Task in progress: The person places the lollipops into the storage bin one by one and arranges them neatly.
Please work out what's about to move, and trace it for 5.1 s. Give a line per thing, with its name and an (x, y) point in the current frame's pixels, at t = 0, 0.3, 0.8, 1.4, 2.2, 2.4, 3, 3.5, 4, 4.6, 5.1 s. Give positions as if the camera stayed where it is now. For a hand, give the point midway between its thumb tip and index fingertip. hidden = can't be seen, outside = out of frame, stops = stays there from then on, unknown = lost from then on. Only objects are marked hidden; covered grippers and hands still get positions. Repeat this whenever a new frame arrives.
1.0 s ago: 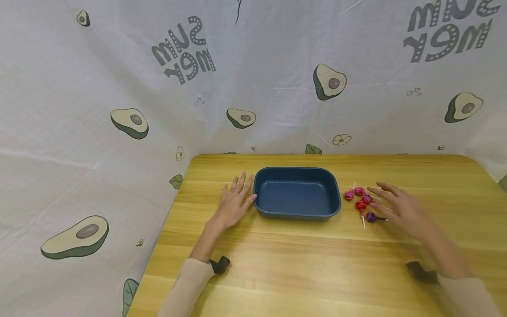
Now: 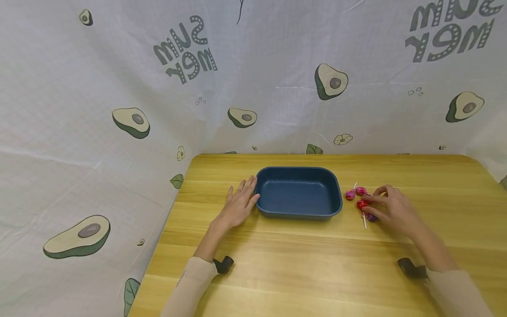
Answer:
red lollipop: (362, 207) (362, 207) (363, 206) (352, 190) (313, 181) (301, 182) (275, 191) (270, 193) stops
right hand: (375, 206) (375, 206) (376, 205) (364, 190) (323, 181) (311, 181) (284, 191) (279, 192) (277, 192) (278, 192) (299, 182)

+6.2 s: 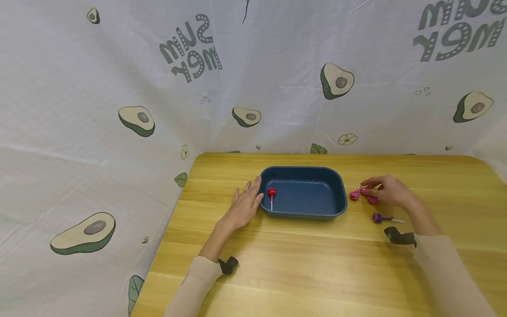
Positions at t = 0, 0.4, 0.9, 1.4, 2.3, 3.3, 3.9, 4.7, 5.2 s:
pink lollipop: (365, 191) (366, 195) (365, 198) (361, 187) (292, 187) (280, 194) stops
right hand: (375, 190) (377, 193) (375, 197) (371, 184) (300, 184) (288, 192) (288, 192) (353, 177) (383, 203)

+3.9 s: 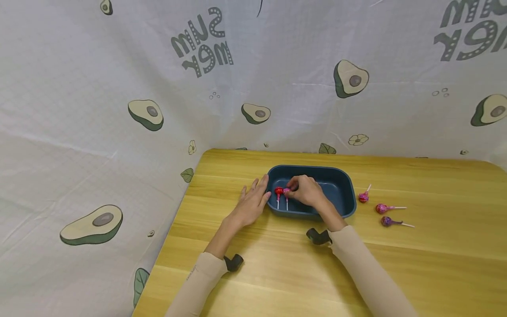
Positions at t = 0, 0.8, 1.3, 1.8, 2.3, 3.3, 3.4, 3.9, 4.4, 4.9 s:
pink lollipop: (383, 209) (383, 209) (383, 209) (382, 208) (383, 209) (384, 209) (384, 207) (374, 187) (330, 184) (303, 189)
right hand: (296, 192) (365, 179) (395, 206) (391, 208) (395, 209) (392, 208) (393, 206) (384, 186) (338, 183) (312, 186)

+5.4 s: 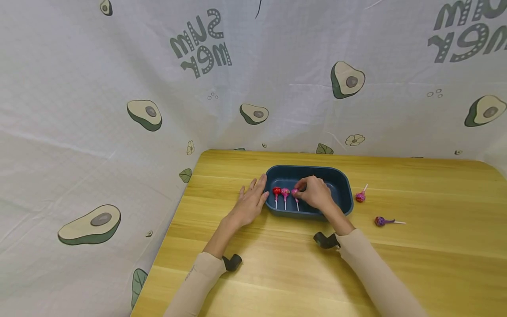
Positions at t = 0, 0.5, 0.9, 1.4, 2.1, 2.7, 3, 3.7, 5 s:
purple lollipop: (382, 221) (382, 221) (382, 221) (382, 221) (382, 221) (382, 222) (380, 219) (380, 211) (307, 191)
right hand: (305, 192) (304, 193) (304, 192) (312, 189) (379, 188) (392, 223) (389, 223) (389, 212) (316, 190)

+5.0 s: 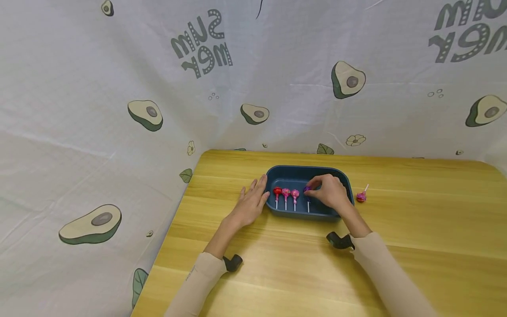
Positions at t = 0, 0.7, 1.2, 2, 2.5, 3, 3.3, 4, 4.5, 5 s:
pink lollipop: (362, 196) (362, 196) (362, 196) (362, 196) (362, 196) (359, 197) (359, 197) (361, 198) (360, 177) (324, 186)
right hand: (317, 191) (314, 194) (315, 194) (344, 182) (377, 194) (371, 198) (369, 198) (369, 198) (370, 176) (334, 185)

